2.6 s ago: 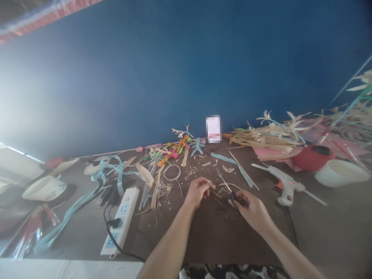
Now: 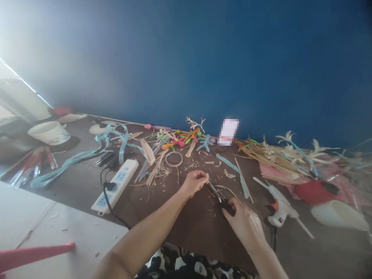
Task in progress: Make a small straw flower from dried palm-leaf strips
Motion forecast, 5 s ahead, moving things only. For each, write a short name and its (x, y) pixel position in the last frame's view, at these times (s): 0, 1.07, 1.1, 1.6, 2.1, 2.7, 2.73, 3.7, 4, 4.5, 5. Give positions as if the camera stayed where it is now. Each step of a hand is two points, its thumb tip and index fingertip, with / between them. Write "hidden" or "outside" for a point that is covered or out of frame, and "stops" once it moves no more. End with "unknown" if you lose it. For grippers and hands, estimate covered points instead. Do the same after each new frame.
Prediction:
small palm-leaf petal: (207, 179) (214, 184) (214, 184) (212, 187) hidden hidden hidden hidden hidden hidden hidden
left hand: (209, 179)/(208, 179) (214, 184)/(213, 186) (214, 184)/(213, 186) (210, 187)/(209, 187) (200, 169)/(200, 173) (201, 170)/(201, 173) (201, 170)/(201, 173) (206, 174)/(205, 178) stops
right hand: (226, 208)/(230, 207) (219, 180)/(219, 185) (219, 180)/(219, 185) (216, 186)/(218, 189) (225, 174)/(222, 176) (232, 178)/(229, 173) (231, 178)/(229, 174) (228, 174)/(227, 171) (230, 173)/(228, 174) (230, 167)/(227, 163) (227, 161)/(226, 162)

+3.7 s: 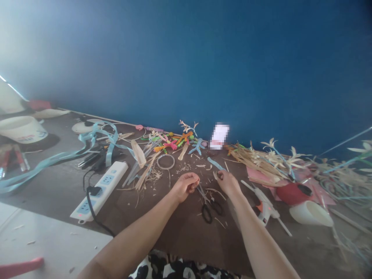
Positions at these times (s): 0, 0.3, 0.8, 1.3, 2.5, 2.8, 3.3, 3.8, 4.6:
right hand: (218, 178)/(218, 175) (220, 177)/(218, 178) (221, 171)/(218, 167) (218, 165)/(217, 166) (206, 168)/(207, 172) (203, 176)/(202, 179) (204, 178)/(201, 181) (203, 182)/(201, 182) (203, 183)/(202, 183)

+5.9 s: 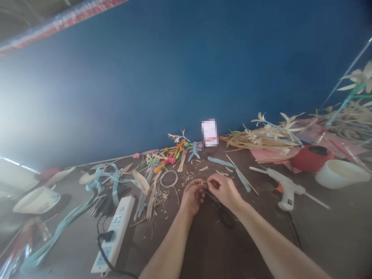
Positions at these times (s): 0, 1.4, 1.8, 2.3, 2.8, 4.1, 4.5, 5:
small palm-leaf petal: (205, 184) (204, 182) (203, 183) (199, 182) stops
right hand: (212, 183)/(209, 185) (208, 187)/(209, 189) (208, 188)/(209, 190) (223, 195)/(223, 195) (228, 217)/(229, 207) (223, 214)/(227, 213) stops

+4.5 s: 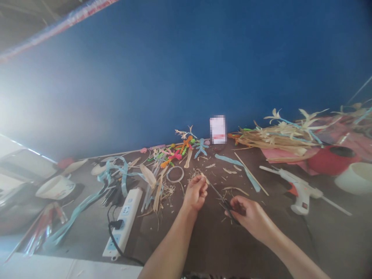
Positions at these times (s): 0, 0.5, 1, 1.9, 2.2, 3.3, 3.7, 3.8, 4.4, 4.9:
black-handled scissors: (224, 201) (226, 202) (225, 202) (223, 204) (220, 211) stops
small palm-leaf petal: (205, 177) (206, 179) (207, 179) (211, 181) (219, 188) (214, 184) (214, 183) (214, 183) (213, 182) (211, 182)
left hand: (205, 179)/(203, 180) (206, 179)/(204, 181) (207, 180)/(205, 182) (212, 184)/(212, 185) (219, 190)/(219, 191) (215, 186)/(217, 186) (215, 186)/(218, 184) (215, 186)/(216, 185) (214, 184)/(213, 185) (211, 182)/(212, 185)
right hand: (229, 210)/(235, 211) (230, 210)/(235, 211) (229, 208)/(233, 210) (230, 213)/(231, 203) (226, 189)/(219, 182) (221, 189)/(222, 192) (221, 190)/(221, 193) (220, 191)/(221, 193) (219, 189)/(221, 194) (224, 203)/(226, 203)

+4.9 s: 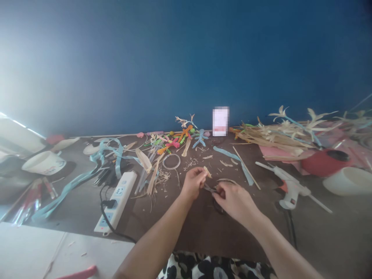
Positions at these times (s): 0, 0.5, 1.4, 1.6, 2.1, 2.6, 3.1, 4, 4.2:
black-handled scissors: (215, 195) (216, 196) (220, 191) (221, 191) (222, 191) (222, 192) (223, 192) (222, 195) (222, 197)
right hand: (217, 192)/(219, 193) (221, 203)/(223, 196) (224, 200)/(228, 197) (224, 199)/(229, 195) (225, 198)/(229, 195) (224, 199)/(230, 196) (226, 199)/(231, 198) (223, 202)/(230, 206) (221, 203)/(229, 208)

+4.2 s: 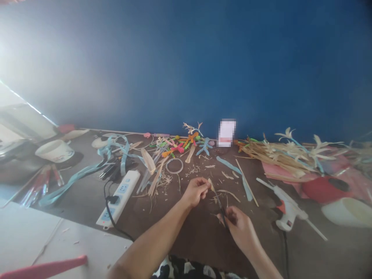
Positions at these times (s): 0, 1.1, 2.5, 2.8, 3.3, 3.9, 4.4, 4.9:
black-handled scissors: (222, 209) (219, 217) (221, 223) stops
small palm-leaf petal: (210, 184) (206, 183) (213, 184) (216, 189) (225, 199) (211, 178) (215, 184) (213, 187)
thin straw stick: (247, 182) (247, 182) (247, 182) (247, 182) (247, 182) (244, 180) (222, 180) (212, 183)
left hand: (210, 183)/(209, 186) (207, 183)/(205, 182) (214, 187)/(214, 186) (216, 191)/(217, 190) (220, 200)/(223, 201) (210, 181)/(211, 182) (213, 185)/(213, 187) (215, 189)/(215, 191)
right hand: (220, 214)/(227, 221) (231, 229)/(231, 223) (219, 185)/(218, 183) (218, 184)/(220, 188) (232, 197)/(236, 200) (250, 188)/(249, 182) (224, 188)/(220, 192) (217, 186)/(220, 200)

